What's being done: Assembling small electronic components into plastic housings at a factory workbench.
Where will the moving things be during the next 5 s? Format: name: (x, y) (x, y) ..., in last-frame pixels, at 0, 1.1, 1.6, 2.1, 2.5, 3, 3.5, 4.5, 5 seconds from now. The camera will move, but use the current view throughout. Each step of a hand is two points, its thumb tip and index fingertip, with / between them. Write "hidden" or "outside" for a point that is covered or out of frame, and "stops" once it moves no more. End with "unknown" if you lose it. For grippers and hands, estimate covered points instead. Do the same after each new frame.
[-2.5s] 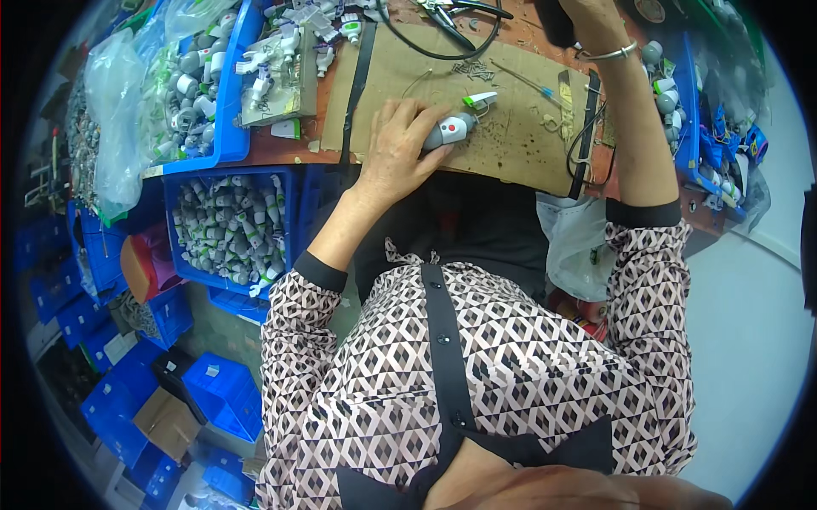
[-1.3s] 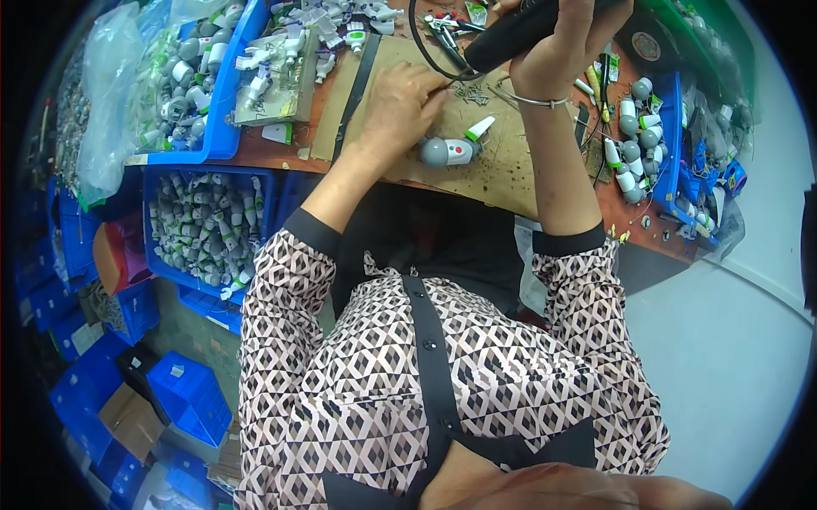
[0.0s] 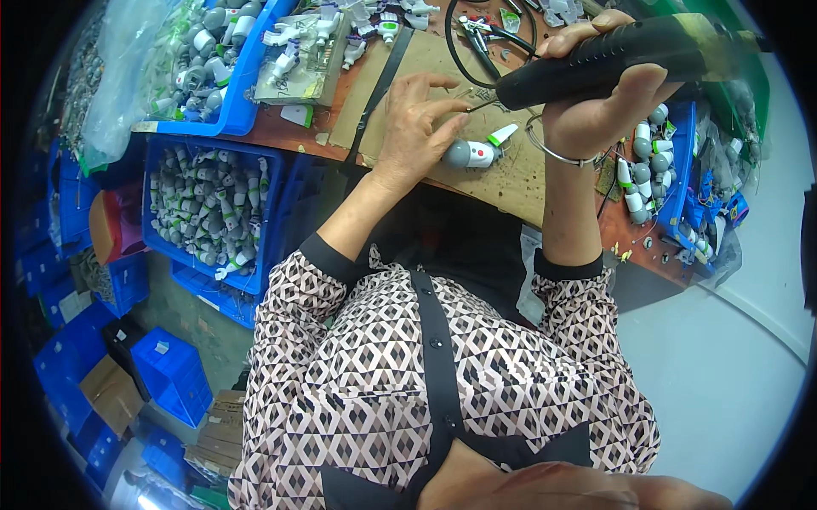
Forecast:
black electric screwdriver: (613, 60) (610, 117) (602, 147) (603, 155) (634, 132) (614, 144) (638, 158) (599, 154) (600, 165)
left hand: (465, 122)/(465, 108) (459, 169)/(466, 137) (459, 175)/(466, 141) (455, 168)/(468, 141) (447, 169)/(442, 141) (446, 165)/(444, 136) (460, 172)/(466, 144) (468, 174)/(468, 143) (467, 186)/(466, 142)
right hand: (677, 70)/(650, 16) (615, 163)/(629, 76) (590, 188)/(544, 105) (585, 178)/(555, 101) (737, 96)/(720, 63) (660, 106)/(659, 69) (630, 197)/(601, 105) (556, 189)/(549, 112) (591, 243)/(540, 122)

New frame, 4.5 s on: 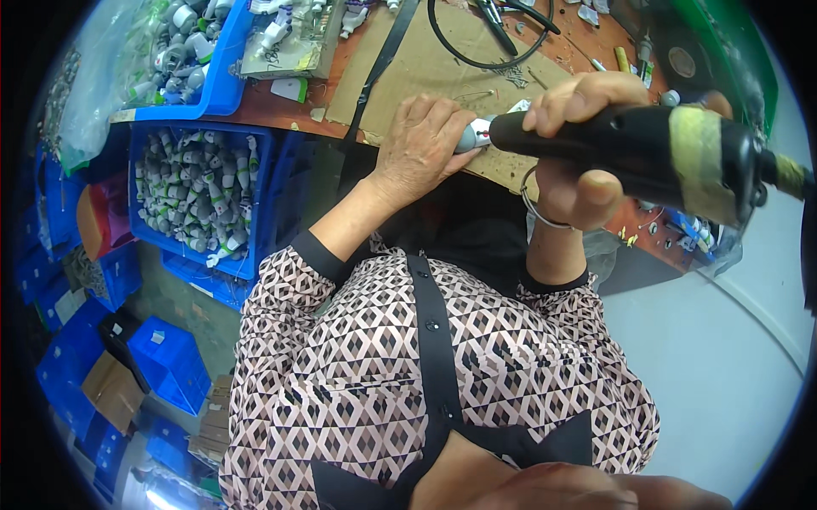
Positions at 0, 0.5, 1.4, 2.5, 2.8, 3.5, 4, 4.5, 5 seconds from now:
black electric screwdriver: (634, 147) (635, 161) (646, 152) (577, 85) stops
grey and white toy arm assembly: (477, 133) (482, 135) (487, 140) (431, 143) (436, 144) (453, 146) (456, 171) (446, 187) (448, 178)
left hand: (472, 149)/(472, 117) (470, 161)/(470, 116) (463, 163)/(472, 124) (398, 132)/(447, 162) (403, 134)/(448, 166) (410, 138)/(408, 111) (421, 130)/(450, 116) (410, 131)/(443, 119) (424, 141)/(437, 141)
right hand: (598, 185)/(578, 94) (622, 240)/(568, 103) (646, 235)/(684, 70) (482, 118)/(469, 83) (471, 122)/(463, 97) (456, 169)/(451, 137) (468, 185)/(450, 164) (453, 202)/(445, 178) (457, 190)/(446, 173)

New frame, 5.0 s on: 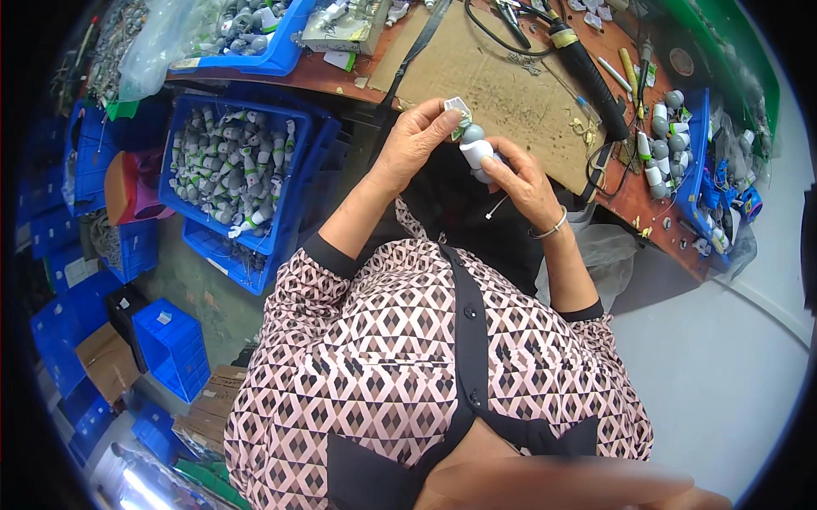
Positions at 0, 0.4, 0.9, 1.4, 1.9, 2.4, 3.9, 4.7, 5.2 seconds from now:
grey and white toy arm assembly: (476, 150) (479, 149) (465, 144) (462, 184) (466, 166) (438, 150) (404, 135) (421, 140) (439, 156)
left hand: (455, 109)/(467, 116) (459, 117)/(457, 123) (474, 133)/(470, 112) (478, 166)/(489, 158) (479, 153)/(479, 139) (452, 121)/(455, 123) (413, 105)/(417, 107) (427, 103)/(432, 108) (457, 123)/(456, 124)
right hand: (484, 160)/(475, 151) (483, 159)/(482, 147) (476, 157)/(476, 145) (512, 155)/(504, 146) (491, 136)/(502, 128) (504, 81)/(507, 71) outside (477, 22)/(458, 21) (486, 114)/(482, 109)

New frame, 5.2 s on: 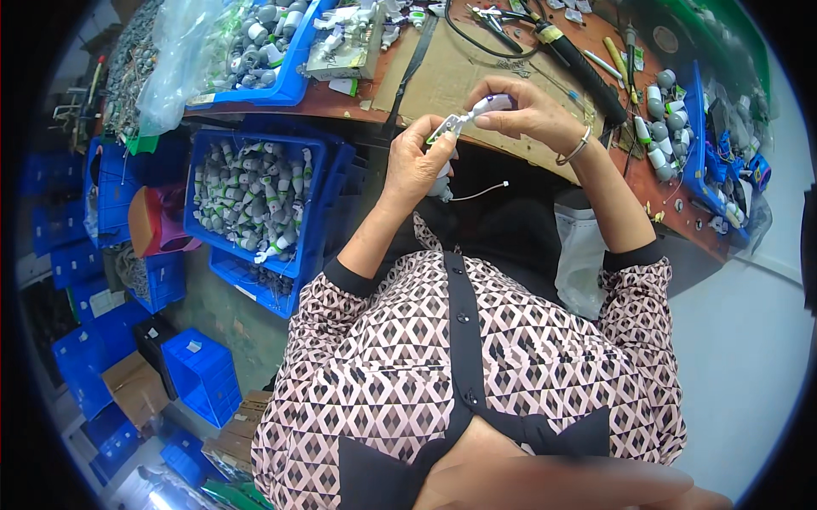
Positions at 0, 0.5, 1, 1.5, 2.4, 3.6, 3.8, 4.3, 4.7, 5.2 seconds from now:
grey and white toy arm assembly: (442, 166) (449, 172) (452, 164) (455, 156) (468, 120) (474, 143) (472, 143) (472, 143) (468, 144) (465, 137)
white and purple toy hand: (493, 105) (502, 114) (503, 114) (500, 114) (458, 49) (484, 79) (483, 78) (483, 80) (483, 82) (466, 70)
left hand: (454, 133)/(455, 134) (468, 147)/(465, 147) unknown
right hand: (476, 120)/(474, 116) (486, 137)/(482, 129) (487, 135)/(483, 127) (483, 137)/(486, 123) (484, 126)/(483, 125) (484, 111)/(485, 115) (482, 114)/(482, 118) (481, 114)/(481, 117) (476, 115)/(475, 116) (642, 54)/(640, 58)

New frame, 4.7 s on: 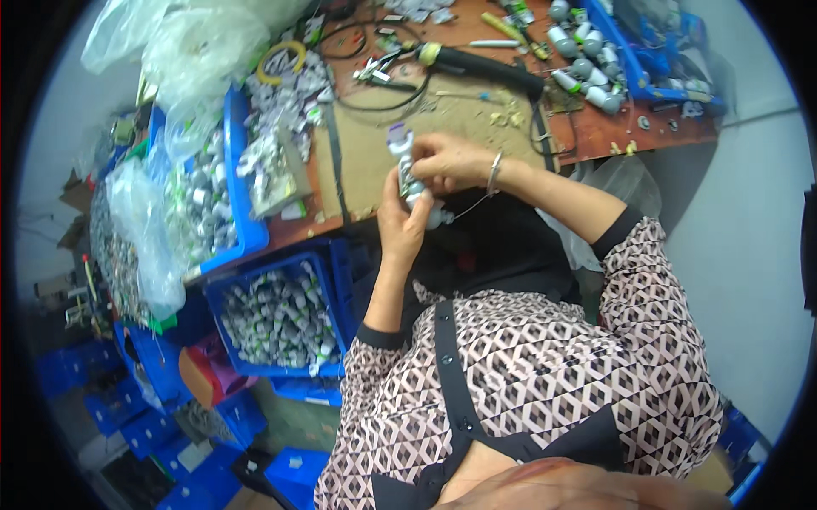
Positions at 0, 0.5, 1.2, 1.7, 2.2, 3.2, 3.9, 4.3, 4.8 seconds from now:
grey and white toy arm assembly: (420, 201) (413, 197) (422, 197) (409, 215) (412, 218) (433, 211) (438, 209) (440, 209) (451, 203)
white and purple toy hand: (400, 139) (379, 138) (395, 137) (385, 166) (395, 160) (418, 146) (433, 145) (435, 145) (453, 148)
left hand: (425, 191)/(409, 166) (409, 185)/(398, 166) (420, 185)/(412, 163) (408, 203)/(400, 178) (411, 210)/(400, 185) (440, 205)/(421, 179) (448, 204)/(425, 175) (451, 205)/(429, 176) (464, 208)/(432, 166)
right hand: (410, 173)/(412, 173) (519, 7)/(521, 12) (319, 59)/(324, 52) (205, 111)/(201, 117) (197, 117)/(198, 115) (437, 183)/(435, 175) (443, 185)/(444, 178) (446, 185)/(448, 179) (446, 189)/(436, 178)

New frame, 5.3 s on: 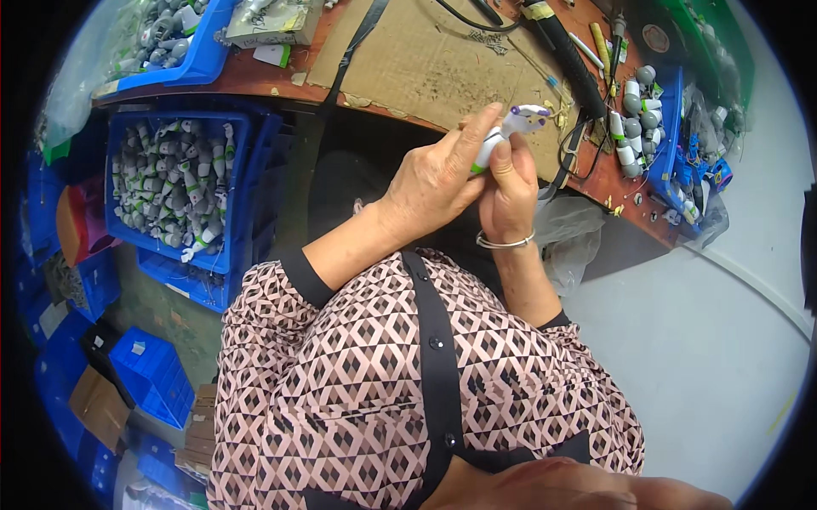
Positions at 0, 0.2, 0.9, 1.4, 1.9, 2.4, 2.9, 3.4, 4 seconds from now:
grey and white toy arm assembly: (480, 163) (479, 167) (404, 232) (405, 236) (413, 240) (409, 240) (410, 236) (412, 139) (418, 115)
white and purple toy hand: (526, 119) (515, 116) (441, 233) (438, 233) (446, 236) (437, 231) (437, 234) (452, 81) (440, 68)
white and green forearm cover: (490, 149) (488, 150) (418, 230) (417, 232) (422, 237) (415, 237) (417, 233) (422, 117) (421, 95)
left hand: (485, 171)/(494, 101) (475, 176)/(488, 112) (424, 239)/(408, 231) (424, 244)/(410, 236) (424, 241)/(412, 233) (418, 245)/(402, 237) (422, 242)/(406, 233) (431, 160)/(417, 94) (428, 134)/(412, 86)
right hand: (503, 140)/(481, 120) (498, 141)/(473, 122) (438, 231)/(440, 219) (436, 241)/(436, 226) (437, 241)/(439, 231) (429, 238)/(429, 226) (434, 241)/(430, 226) (436, 141)/(447, 94) (423, 118)/(425, 80)

